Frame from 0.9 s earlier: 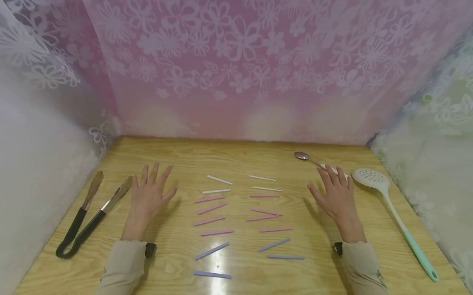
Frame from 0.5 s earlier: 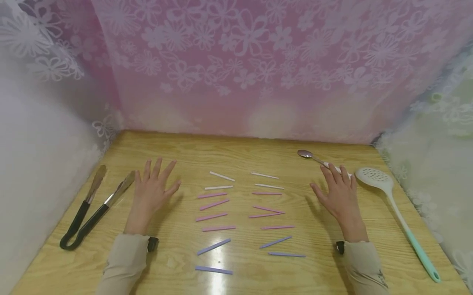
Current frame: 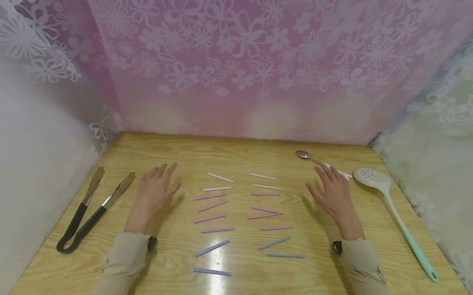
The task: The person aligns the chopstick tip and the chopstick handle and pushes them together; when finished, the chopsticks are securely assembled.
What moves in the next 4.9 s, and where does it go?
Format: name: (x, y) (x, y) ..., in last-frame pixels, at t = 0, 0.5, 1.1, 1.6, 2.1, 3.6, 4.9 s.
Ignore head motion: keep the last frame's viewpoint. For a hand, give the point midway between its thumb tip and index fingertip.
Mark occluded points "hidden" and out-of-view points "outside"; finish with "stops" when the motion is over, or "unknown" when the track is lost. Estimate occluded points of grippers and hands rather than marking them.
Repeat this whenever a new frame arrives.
white chopstick handle: (221, 178) (221, 178) (221, 178) (222, 178) (225, 175) (230, 176) (235, 172)
white chopstick tip: (263, 176) (263, 176) (263, 176) (262, 177) (259, 177) (253, 177) (257, 173)
left hand: (184, 173) (198, 177) (212, 173) (222, 176) (225, 175) (231, 177) (233, 171)
right hand: (315, 175) (301, 178) (282, 178) (274, 179) (271, 179) (261, 178) (261, 175)

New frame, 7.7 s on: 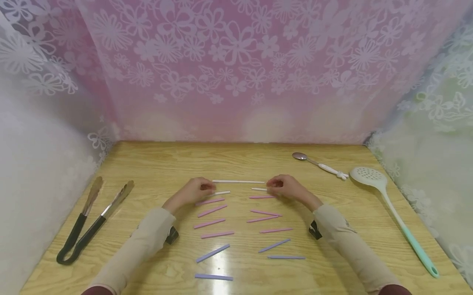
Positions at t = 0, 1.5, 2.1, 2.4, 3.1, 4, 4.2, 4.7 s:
white chopstick handle: (220, 193) (228, 186) (229, 187) (230, 189) (233, 188) (231, 185) (230, 185) (225, 186)
white chopstick tip: (262, 189) (251, 186) stops
left hand: (220, 189) (229, 188) (230, 189) (231, 189) (233, 189) (233, 186) (233, 187) (225, 188)
right hand: (272, 187) (260, 188) (258, 188) (256, 190) (256, 190) (257, 187) (259, 187) (263, 189)

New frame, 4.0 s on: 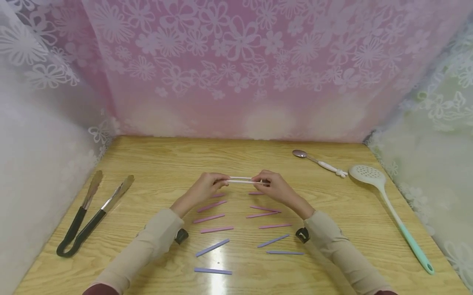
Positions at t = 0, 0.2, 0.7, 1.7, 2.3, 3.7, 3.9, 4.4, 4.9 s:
left hand: (234, 182) (234, 183) (226, 184) (225, 183) (225, 184) (215, 189) (215, 193) (216, 197) (216, 198)
right hand: (257, 184) (260, 184) (263, 185) (261, 184) (261, 184) (271, 188) (272, 190) stops

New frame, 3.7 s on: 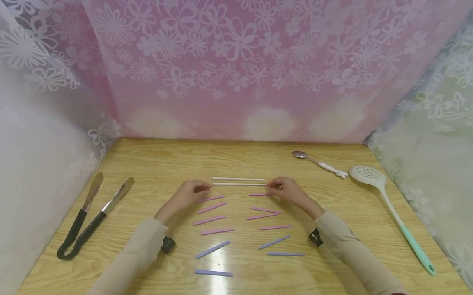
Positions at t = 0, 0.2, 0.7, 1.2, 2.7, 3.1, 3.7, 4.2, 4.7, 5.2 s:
pink chopstick handle: (211, 198) (213, 198) (212, 198) (214, 199) (227, 192) (228, 194) (231, 193) stops
pink chopstick tip: (261, 195) (262, 195) (261, 195) (260, 194) (251, 192) (251, 193) (252, 193) (254, 194) stops
left hand: (215, 190) (215, 194) (216, 199) (216, 200) (228, 194) (229, 195) (233, 194) stops
right hand: (271, 189) (272, 192) (271, 194) (271, 194) (259, 194) stops

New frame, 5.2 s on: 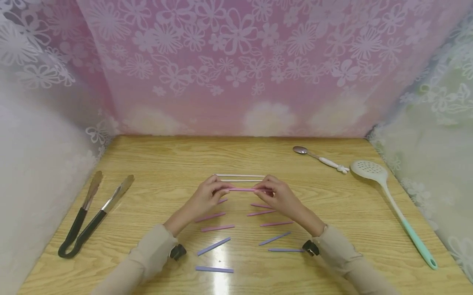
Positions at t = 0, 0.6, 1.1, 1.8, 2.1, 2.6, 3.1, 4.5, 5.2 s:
left hand: (235, 190) (227, 190) (223, 190) (223, 188) (222, 187) (222, 187) (221, 186) (219, 204) (221, 204)
right hand: (259, 191) (262, 191) (263, 192) (262, 188) (262, 187) (262, 187) (263, 186) (269, 205) (268, 203)

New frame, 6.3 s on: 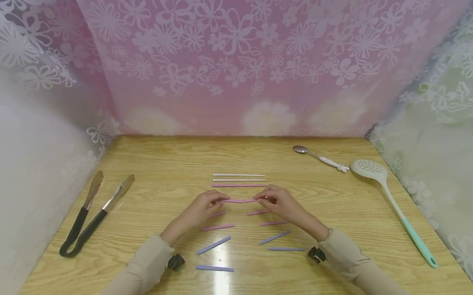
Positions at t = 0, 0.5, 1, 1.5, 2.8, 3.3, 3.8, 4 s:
pink chopstick handle: (231, 201) (234, 202) (235, 202) (236, 203) (225, 193) stops
pink chopstick tip: (252, 201) (254, 202) (256, 202) (256, 203) (253, 194) stops
left hand: (232, 202) (237, 203) (236, 203) (237, 204) (221, 193) stops
right hand: (261, 201) (259, 203) (260, 203) (261, 203) (265, 195) (263, 192) stops

